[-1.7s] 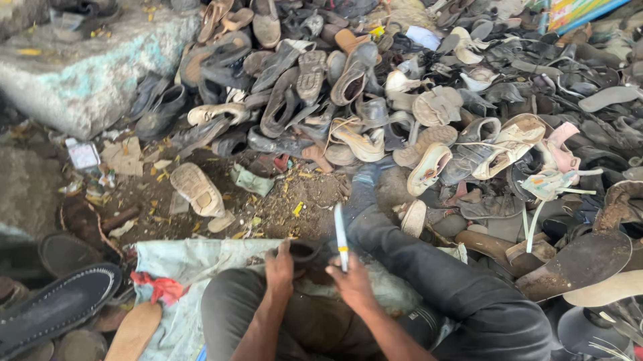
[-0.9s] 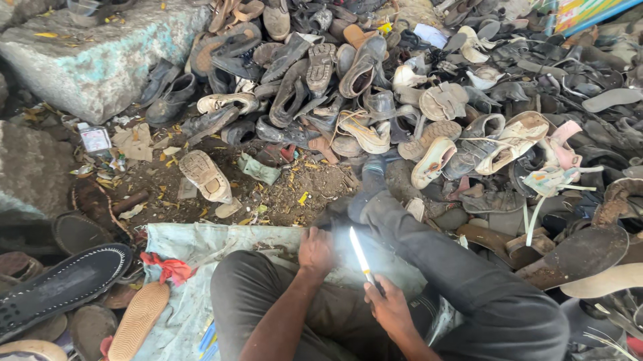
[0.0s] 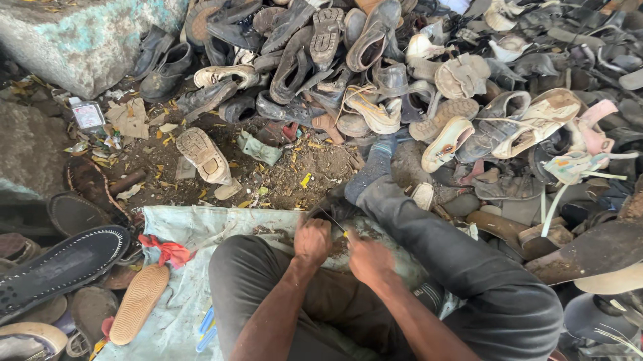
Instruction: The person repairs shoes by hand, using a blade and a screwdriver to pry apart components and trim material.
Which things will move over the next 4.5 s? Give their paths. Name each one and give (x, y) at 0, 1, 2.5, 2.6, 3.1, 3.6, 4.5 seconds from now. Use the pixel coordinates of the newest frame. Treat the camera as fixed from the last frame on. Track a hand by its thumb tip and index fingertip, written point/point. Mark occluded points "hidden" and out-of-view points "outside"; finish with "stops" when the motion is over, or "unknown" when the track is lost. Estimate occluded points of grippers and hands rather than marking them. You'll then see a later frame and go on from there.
knife with yellow and white handle: (341, 230) (339, 236) (349, 251) (351, 248) (347, 243) (341, 231) (333, 241)
right hand: (352, 248)/(352, 231) (353, 266)/(352, 238) (358, 270)/(359, 249) (359, 267)/(360, 248) (357, 264)/(356, 244) (353, 247)/(350, 240) (335, 251)/(335, 251)

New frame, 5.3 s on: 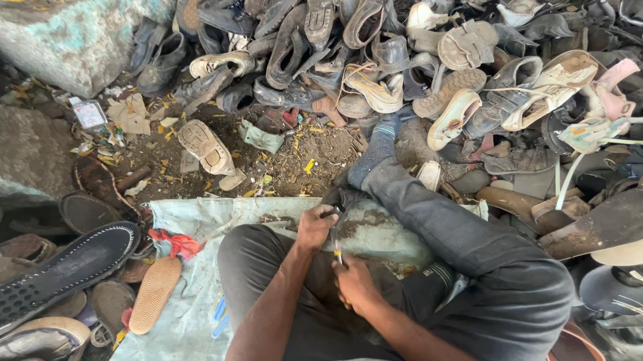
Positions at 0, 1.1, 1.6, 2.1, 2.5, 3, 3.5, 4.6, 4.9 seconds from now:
knife with yellow and white handle: (339, 255) (351, 263) (358, 269) (354, 255) (358, 259) (378, 251) (378, 234) (362, 246) (364, 238)
dark leather shoe (upper): (337, 202) (353, 218) (364, 222) (363, 221) (363, 221) (320, 223) (318, 218) (320, 220) (325, 211)
left hand: (336, 216)/(336, 212) (356, 226)/(358, 223) (371, 227)/(373, 223) (368, 225)/(370, 222) (349, 240)/(360, 226) (360, 232)/(362, 228) (365, 215)/(359, 209) (355, 195)/(347, 196) (359, 212)/(351, 197)
right hand: (335, 263)/(332, 268) (341, 267)/(348, 252) (352, 277)/(349, 275) (346, 254)/(343, 250) (352, 270)/(350, 271) (376, 263)/(376, 252) (377, 241)/(377, 230) (360, 254)/(358, 244) (361, 244)/(362, 234)

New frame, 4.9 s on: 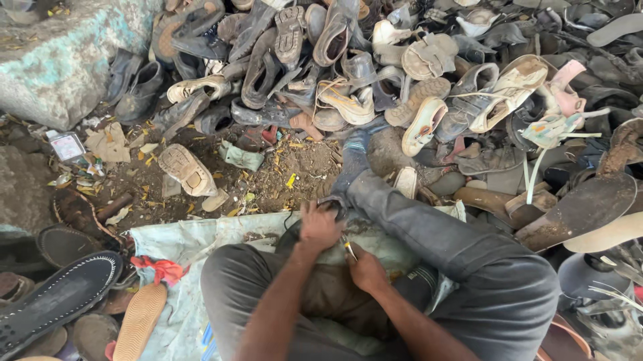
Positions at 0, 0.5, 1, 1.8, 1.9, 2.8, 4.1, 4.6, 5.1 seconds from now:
knife with yellow and white handle: (350, 248) (345, 250) (344, 261) (343, 259) (343, 250) (347, 252) (349, 285) (351, 265) (356, 264)
dark leather shoe (upper): (309, 225) (315, 221) (317, 221) (318, 213) (323, 208) (319, 212) (323, 220) (328, 220) (324, 212)
left hand: (343, 222)/(334, 208) (334, 227)/(328, 218) (331, 225)/(326, 215) (331, 222)/(315, 209) (335, 212)/(319, 204) (329, 196)/(314, 200) (316, 191)/(319, 205) (306, 197)/(321, 205) (327, 200)/(325, 198)
right hand: (348, 254)/(348, 244) (345, 260)/(346, 253) (343, 270)/(345, 262) (341, 270)/(344, 259) (345, 259)/(346, 251) (351, 262)/(353, 260) (351, 307)/(360, 286) (351, 292)/(362, 272) (357, 284)/(361, 272)

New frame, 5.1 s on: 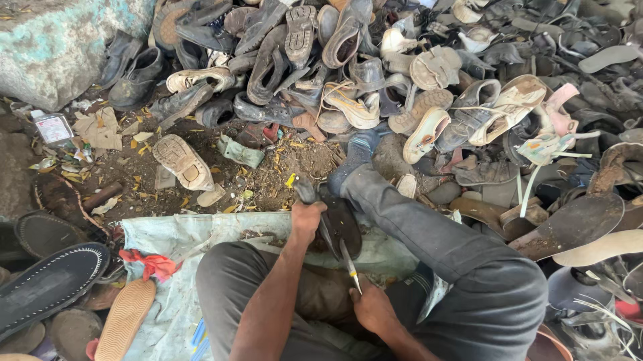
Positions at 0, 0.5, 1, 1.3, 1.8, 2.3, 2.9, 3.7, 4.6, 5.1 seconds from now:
knife with yellow and white handle: (352, 270) (346, 217) (326, 202) (342, 222) (337, 219) (342, 231) (338, 246) (371, 266) (363, 251) (346, 255)
dark leather shoe (upper): (321, 216) (317, 220) (315, 223) (316, 224) (315, 226) (317, 229) (308, 229) (266, 227) (316, 211) (301, 210)
left hand: (325, 204)/(324, 201) (314, 205)/(311, 206) (314, 213)/(301, 206) (313, 213)/(299, 207) (310, 215)/(297, 204) (314, 219)/(298, 208) (304, 220)/(288, 214) (269, 223)/(249, 222) (313, 225)/(296, 218) (299, 213)/(282, 218)
right hand: (352, 289)/(356, 278) (350, 238)/(354, 221) (339, 218)/(331, 202) (349, 235)/(346, 220) (345, 234)/(341, 219) (347, 243)/(345, 231) (351, 261)/(343, 243) (378, 283)/(376, 274) (367, 267)/(369, 252) (359, 273)/(357, 254)

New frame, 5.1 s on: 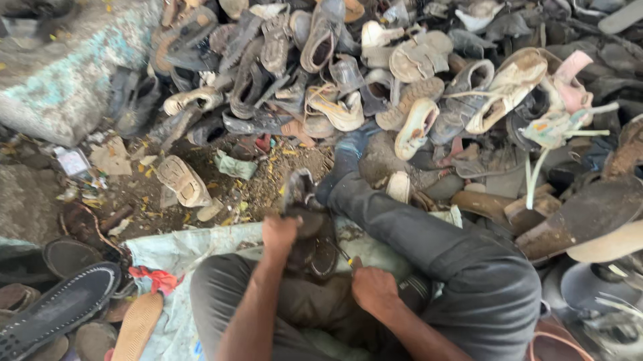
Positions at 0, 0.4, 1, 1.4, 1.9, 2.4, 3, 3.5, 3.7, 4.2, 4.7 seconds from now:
knife with yellow and white handle: (348, 259) (347, 261) (347, 264) (345, 265) (342, 260) (343, 261) (369, 244) (395, 164) (397, 168) (398, 194) (359, 247)
dark leather shoe (upper): (302, 216) (286, 189) (277, 190) (185, 122) (395, 156) hidden hidden hidden hidden hidden hidden
dark shoe sole: (323, 246) (323, 246) (323, 246) (323, 246) (323, 246) (322, 238) (266, 235) hidden hidden hidden hidden
small beige shoe: (399, 188) (399, 188) (399, 188) (399, 188) (399, 188) (399, 188) (399, 188) (399, 182) (405, 187) (376, 180) (308, 221)
left hand: (300, 219)/(284, 226) (284, 183)/(282, 182) (274, 186)/(272, 187) (199, 142)/(194, 142) (410, 181)/(410, 168) (325, 215)/(309, 206) (246, 251)/(254, 240) (252, 231)/(254, 217) (306, 231)/(301, 227) (310, 219)/(324, 223) (300, 223)/(287, 197)
right hand: (362, 277)/(360, 257) (355, 278)/(360, 262) (354, 283)/(359, 266) (353, 286)/(358, 264) (352, 279)/(354, 264) (352, 282)/(355, 271) (370, 265)/(377, 248) (396, 186)/(404, 166) (407, 193)/(411, 170) (393, 199)/(403, 180) (365, 267)/(373, 254)

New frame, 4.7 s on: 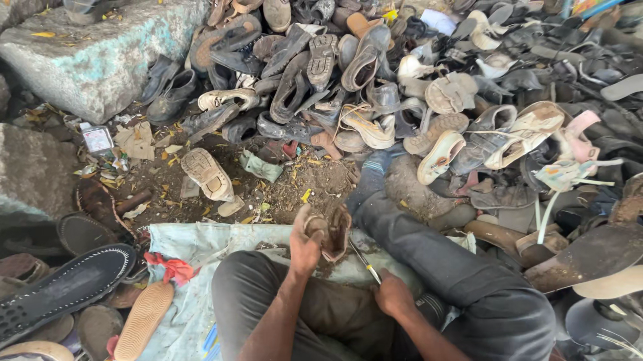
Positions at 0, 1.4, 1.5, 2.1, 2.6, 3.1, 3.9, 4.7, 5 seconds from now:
knife with yellow and white handle: (368, 265) (362, 263) (358, 264) (355, 244) (352, 245) (350, 247) stops
left hand: (319, 232)/(309, 205) (340, 234)/(329, 218) (338, 234)/(328, 219) (349, 253)/(336, 226) (346, 249)/(335, 229) (347, 248)/(335, 226) (345, 251)/(331, 225) (343, 256)/(332, 226) (342, 254)/(309, 211)
right hand: (371, 285)/(381, 273) (365, 285)/(371, 268) (371, 281)/(373, 272) (362, 264)/(365, 246) (359, 269)/(360, 251) (358, 272)/(360, 252) (357, 274)/(361, 254) (357, 266)/(357, 252) (359, 273)/(359, 255)

